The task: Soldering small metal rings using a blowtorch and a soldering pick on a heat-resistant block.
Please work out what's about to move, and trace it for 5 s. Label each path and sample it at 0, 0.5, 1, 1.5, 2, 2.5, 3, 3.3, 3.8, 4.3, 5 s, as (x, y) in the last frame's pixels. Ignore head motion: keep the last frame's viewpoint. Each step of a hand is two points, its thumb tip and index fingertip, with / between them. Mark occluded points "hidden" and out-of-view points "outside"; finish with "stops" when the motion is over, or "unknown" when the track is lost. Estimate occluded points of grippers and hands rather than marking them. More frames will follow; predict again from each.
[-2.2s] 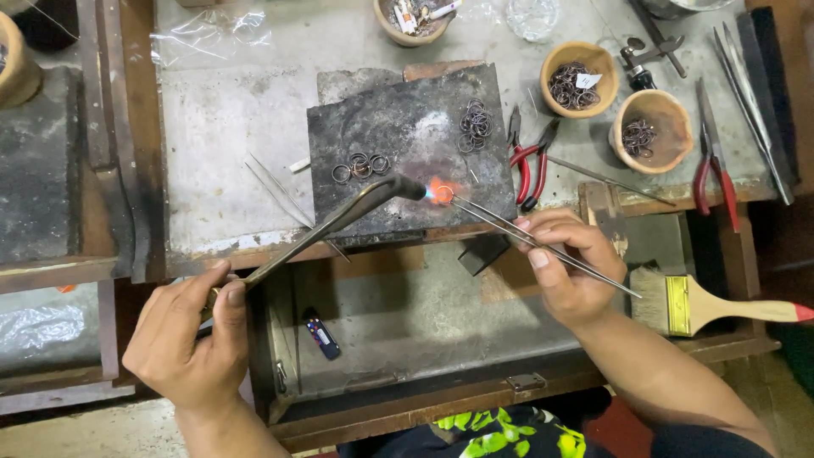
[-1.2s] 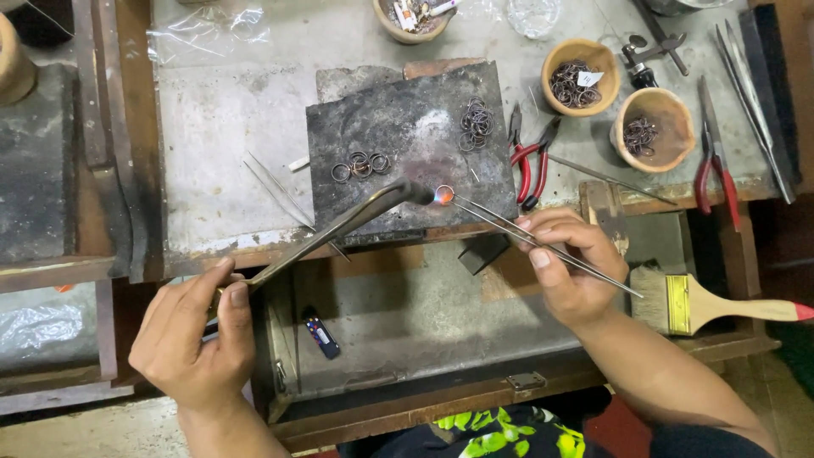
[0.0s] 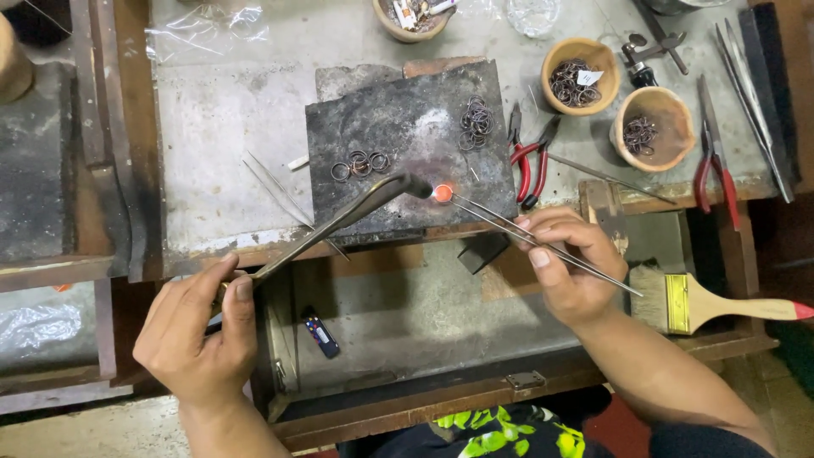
brass blowtorch: (318, 234) (296, 232) (276, 229) (306, 236) (316, 237) (307, 229) (323, 232) (285, 220) (264, 219) (264, 223) (284, 225)
long steel tweezers: (547, 246) (547, 245) (547, 244) (547, 245) (547, 244) (547, 244) (554, 241) (551, 246) (562, 238) (563, 205) (583, 229)
left hand: (238, 278)/(233, 261) (213, 282)/(209, 264) (194, 287)/(188, 267) (219, 283)/(219, 266) (233, 279)/(231, 262) (229, 273)/(229, 259) (246, 273)/(244, 259) (212, 274)/(208, 258) (192, 277)/(192, 260) (190, 281)/(189, 263) (206, 281)/(203, 263)
right hand: (536, 250)/(538, 238) (537, 249)/(537, 237) (536, 249)/(537, 237) (538, 248)/(537, 236) (538, 247)/(538, 237) (537, 248)/(536, 236) (545, 244)/(547, 232) (541, 248)/(539, 238) (548, 237)/(548, 227) (531, 201)/(530, 191) (566, 225)/(572, 210)

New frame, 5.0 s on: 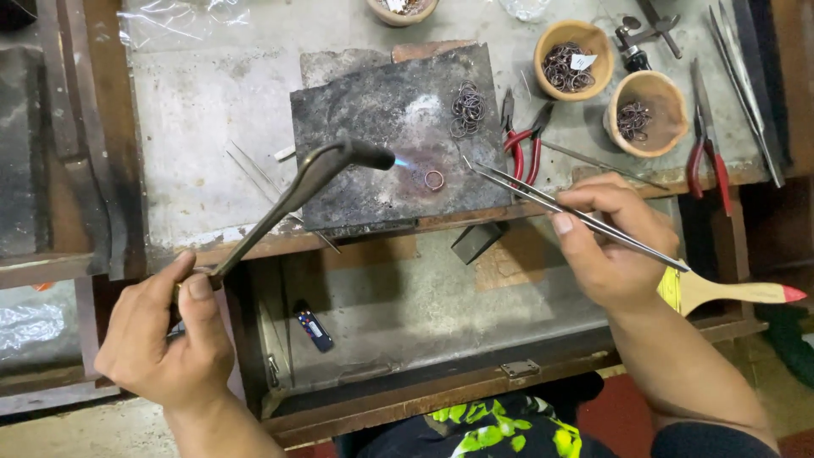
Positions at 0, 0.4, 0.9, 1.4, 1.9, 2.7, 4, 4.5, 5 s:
brass blowtorch: (270, 218) (264, 215) (306, 210) (319, 223) (268, 213) (312, 232) (299, 229) (312, 232) (307, 229)
long steel tweezers: (577, 216) (576, 213) (556, 200) (554, 225) (552, 233) (551, 219) stops
short piece of solder wire: (466, 160) (466, 161) (452, 183) (447, 182) (449, 181) (442, 206) (444, 197) stops
left hand: (189, 277)/(186, 259) (182, 278)/(181, 258) (232, 263)/(228, 248) (242, 263)/(236, 252) (185, 279)/(183, 260) (221, 279)/(215, 259) (212, 281)/(207, 256) (229, 276)/(221, 254) (221, 278)/(215, 256)
right hand: (560, 212)/(565, 197) (558, 205)/(557, 197) (554, 196)/(546, 191) (536, 223)/(534, 213) (537, 227)/(530, 224) (546, 217)/(539, 208) (550, 212)/(541, 203) stops

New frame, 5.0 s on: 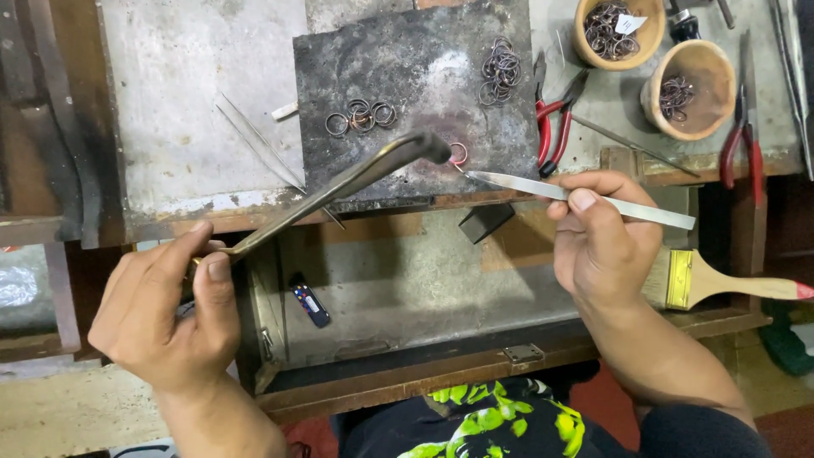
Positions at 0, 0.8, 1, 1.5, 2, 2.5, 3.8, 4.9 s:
long steel tweezers: (579, 198) (578, 198) (578, 197) (579, 197) (600, 197) (596, 199) (576, 198) (576, 198)
short piece of solder wire: (460, 169) (461, 170) (460, 170) (461, 169) (483, 161) (480, 164) (460, 168) (460, 168)
left hand: (212, 257)/(205, 229) (227, 251)/(220, 228) (230, 250)/(222, 227) (236, 249)/(227, 227) stops
right hand: (578, 195)/(568, 185) (577, 195)/(569, 184) (576, 195)/(566, 185) (579, 194)/(568, 184) (600, 195)/(589, 184) (597, 197)/(587, 186) (575, 196)/(567, 186) (574, 194)/(565, 184)

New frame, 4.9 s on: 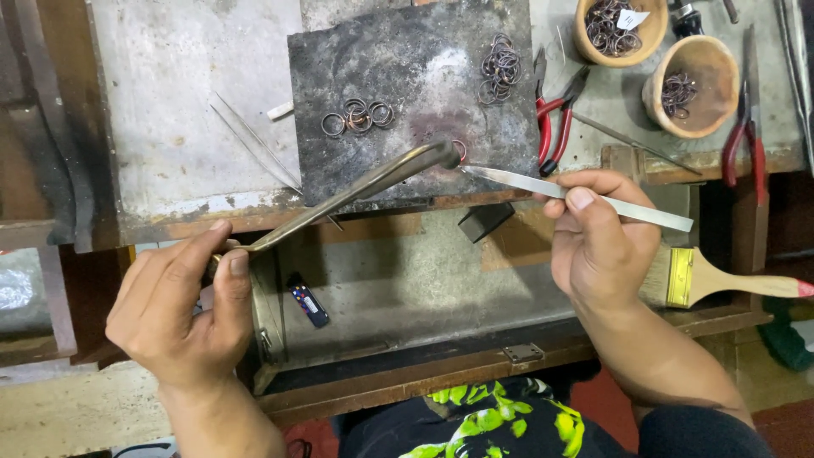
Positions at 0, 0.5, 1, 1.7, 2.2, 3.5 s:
brass blowtorch: (324, 206) (321, 204) (320, 205) (304, 195) (324, 208) (252, 182)
long steel tweezers: (577, 197) (602, 194) (616, 200) (605, 218) (606, 221) (588, 199)
short piece of solder wire: (459, 167) (486, 154) (496, 145) (493, 145) (493, 145) hidden
left hand: (234, 250)/(224, 227) (227, 254)/(219, 230) (226, 252)/(217, 229) (203, 255)/(199, 227) (229, 252)/(221, 229) (163, 257)/(156, 230)
right hand: (575, 193)/(567, 183) (602, 194)/(593, 185) (612, 193)/(607, 181) (588, 216)/(594, 200) (591, 222)/(600, 201) (566, 198)/(567, 175)

